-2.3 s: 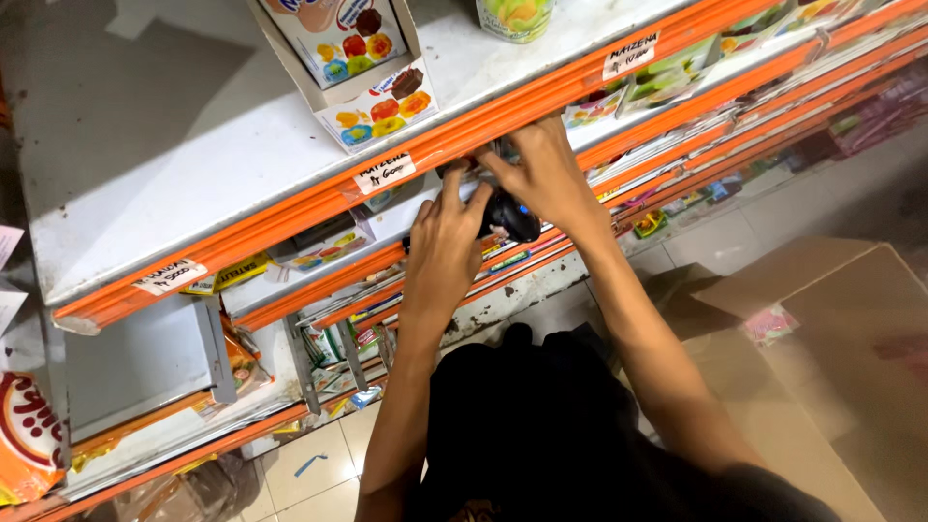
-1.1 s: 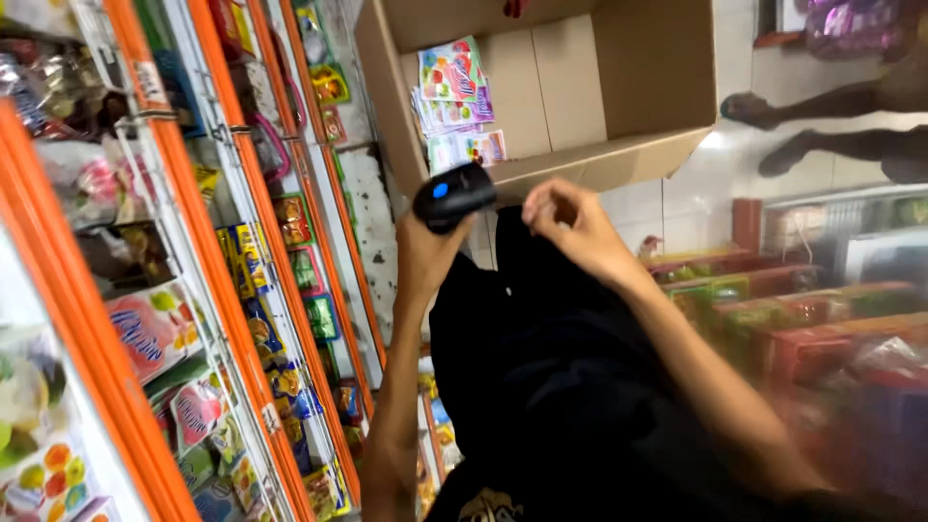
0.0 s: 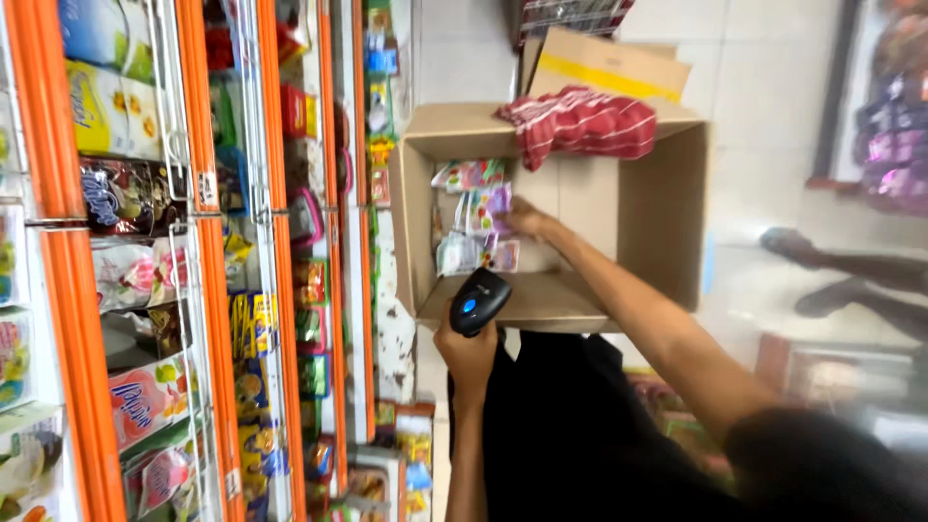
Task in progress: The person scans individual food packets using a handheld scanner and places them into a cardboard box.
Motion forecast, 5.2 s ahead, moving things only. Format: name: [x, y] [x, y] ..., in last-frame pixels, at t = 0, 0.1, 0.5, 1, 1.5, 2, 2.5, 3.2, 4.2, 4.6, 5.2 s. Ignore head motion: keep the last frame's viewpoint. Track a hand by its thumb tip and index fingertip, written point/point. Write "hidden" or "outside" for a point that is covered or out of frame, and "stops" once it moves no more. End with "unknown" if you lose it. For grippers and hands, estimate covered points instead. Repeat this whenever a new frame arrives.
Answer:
black handheld barcode scanner: [478, 302] [479, 302] [436, 339] [527, 435] [532, 455] outside outside outside outside outside outside
purple Nutrijell packet: [490, 212] [494, 231] [565, 256] [613, 404] [609, 410] outside outside outside outside outside outside
left hand: [486, 308]/[473, 300] [488, 311]/[469, 298] [475, 349]/[458, 338] [504, 441]/[504, 426] [529, 456]/[526, 438] outside outside outside outside outside outside
right hand: [491, 218]/[487, 209] [504, 227]/[498, 216] [581, 269]/[559, 254] [613, 431]/[603, 425] [607, 414]/[600, 404] outside outside outside outside outside outside

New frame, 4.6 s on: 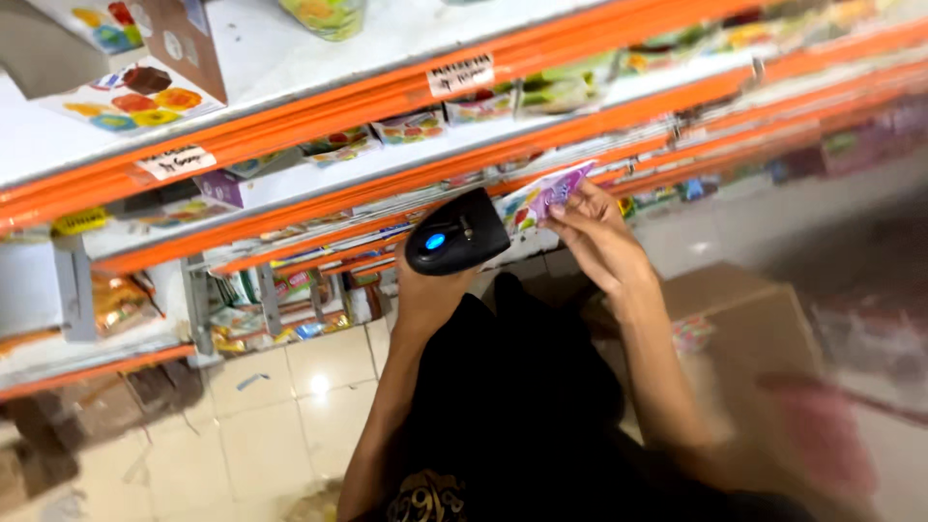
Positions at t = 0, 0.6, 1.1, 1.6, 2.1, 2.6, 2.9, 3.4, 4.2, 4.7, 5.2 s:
black handheld barcode scanner: [455, 233] [517, 228] [486, 218] [505, 223] [679, 324] [711, 450] [734, 438] [779, 364] [622, 203] [500, 82] [542, 117]
purple Nutrijell packet: [548, 196] [559, 132] [503, 161] [615, 156] [872, 371] [835, 495] [866, 490] [889, 449] [856, 144] outside outside
left hand: [487, 253]/[468, 216] [524, 232]/[514, 203] [497, 202]/[467, 199] [534, 216]/[508, 166] [684, 351]/[691, 329] [689, 440]/[729, 429] [713, 427]/[750, 425] [780, 414]/[820, 372] [684, 231]/[676, 205] [564, 72]/outside [595, 93]/[545, 10]
right hand: [557, 212]/[557, 187] [587, 152]/[581, 135] [560, 166]/[560, 141] [637, 178]/[633, 153] [853, 403]/[850, 404] [801, 507]/[812, 521] [822, 495]/[832, 509] [823, 446]/[847, 447] [793, 200]/[803, 172] [715, 13]/outside [634, 15]/outside

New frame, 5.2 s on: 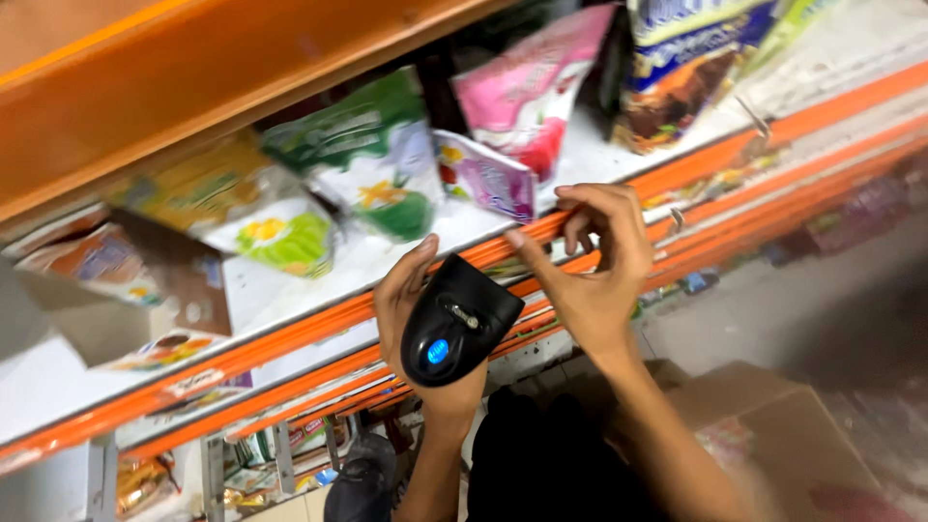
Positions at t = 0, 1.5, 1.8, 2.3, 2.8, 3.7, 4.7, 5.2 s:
black handheld barcode scanner: [457, 322] [758, 423] [769, 406] [755, 365] [703, 335] [607, 393] [426, 484] [158, 458]
purple Nutrijell packet: hidden [745, 436] [792, 473] [767, 423] [758, 420] [716, 336] [464, 401] [127, 418]
left hand: [498, 291]/[440, 252] [752, 445]/[769, 420] [765, 428]/[782, 403] [773, 417]/[773, 378] [738, 405]/[729, 372] [596, 393]/[602, 366] [421, 480]/[405, 455] [173, 461]/[139, 450]
right hand: [519, 225]/[566, 185] [769, 450]/[755, 450] [825, 491]/[820, 485] [760, 459]/[759, 445] [824, 492]/[792, 433] [724, 369]/[722, 358] [487, 431]/[478, 373] [154, 416]/[143, 403]

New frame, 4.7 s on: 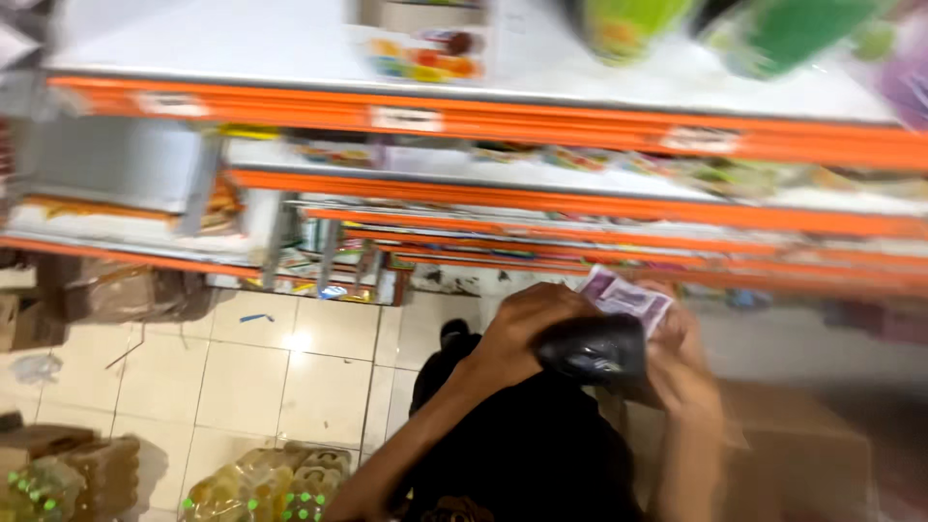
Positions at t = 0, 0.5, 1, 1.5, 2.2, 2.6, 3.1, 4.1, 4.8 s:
black handheld barcode scanner: [592, 351] [334, 188] [331, 157] [349, 167] [726, 352] [714, 254] [464, 302] [330, 218] [353, 217]
purple Nutrijell packet: [902, 75] [902, 75] [902, 75] [902, 75] outside outside [549, 308] [346, 152] [392, 154]
purple Nutrijell packet: [626, 300] [367, 127] [327, 70] hidden hidden hidden hidden hidden hidden
left hand: [577, 344]/[588, 316] [343, 199]/[322, 170] [314, 170]/[306, 130] [304, 192]/[328, 130] [721, 337]/[770, 305] [825, 259]/[800, 205] [497, 312]/[481, 278] [289, 219]/[310, 181] [315, 221]/[332, 180]
right hand: [651, 337]/[647, 283] [395, 142]/[402, 121] [348, 70]/[366, 51] [410, 177]/[446, 148] outside outside [550, 345]/[559, 296] [366, 177]/[373, 159] [380, 137]/[396, 105]

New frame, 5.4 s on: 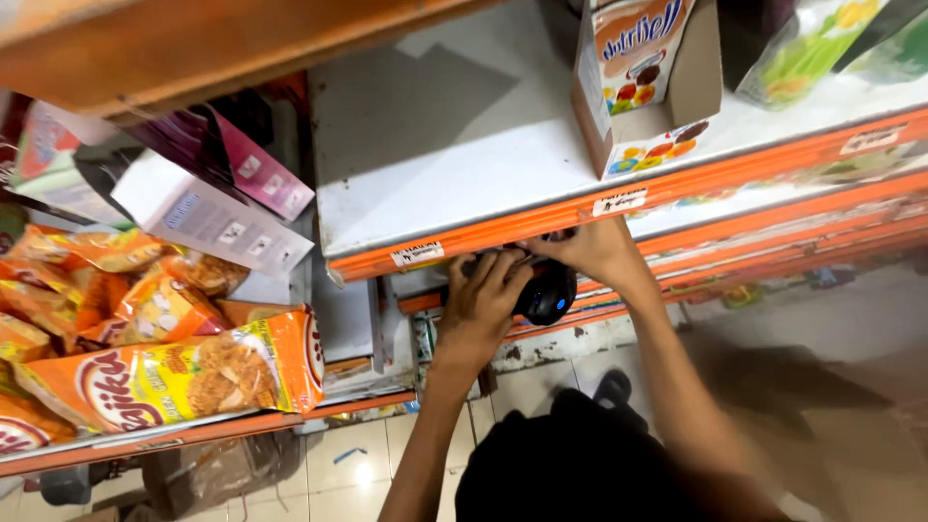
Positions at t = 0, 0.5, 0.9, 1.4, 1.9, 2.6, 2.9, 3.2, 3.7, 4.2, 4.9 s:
black handheld barcode scanner: [544, 291] [546, 295] [541, 299] [633, 372] [923, 448] [874, 396] [854, 384] [857, 376] outside [830, 412] [802, 478]
purple Nutrijell packet: hidden hidden hidden hidden hidden [805, 389] [804, 394] [855, 408] outside [899, 478] [868, 472]
left hand: [508, 301]/[529, 267] [500, 297]/[525, 271] [505, 297]/[528, 264] [625, 366]/[643, 345] [906, 450]/outside [881, 422]/[870, 415] [864, 412]/[851, 405] [859, 408]/[855, 392] outside [854, 459]/[850, 435] [783, 469]/[810, 466]
right hand: [528, 240]/[548, 221] [531, 230]/[552, 206] [514, 223]/[537, 204] [683, 388]/[673, 370] outside [797, 394]/[809, 400] [821, 398]/[818, 397] [873, 389]/[869, 394] outside outside [905, 516]/[896, 519]

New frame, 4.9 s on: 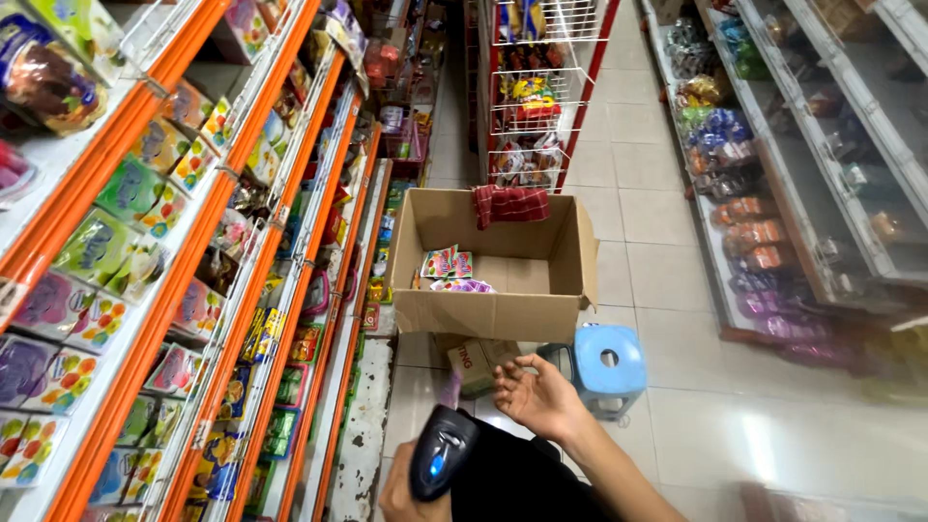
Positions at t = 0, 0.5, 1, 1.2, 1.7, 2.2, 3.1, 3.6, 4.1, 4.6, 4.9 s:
black handheld barcode scanner: [441, 451] [432, 435] [478, 449] [478, 446] [448, 498] outside outside outside outside [246, 479] [367, 401]
purple Nutrijell packet: [451, 390] [502, 405] [498, 368] [498, 373] [480, 422] [453, 497] outside outside outside hidden hidden
left hand: [430, 464]/[429, 441] [470, 433]/[443, 419] [472, 469]/[464, 437] [470, 463]/[464, 432] [458, 485]/[448, 460] [429, 504]/[419, 496] outside outside outside [273, 475]/[252, 469] [387, 410]/[384, 403]
right hand: [517, 357]/[515, 367] [544, 411]/[512, 371] [525, 372]/[523, 354] [521, 379]/[520, 360] [494, 385]/[482, 396] [470, 475]/[447, 480] outside outside outside [264, 439]/[261, 453] [384, 372]/[386, 400]

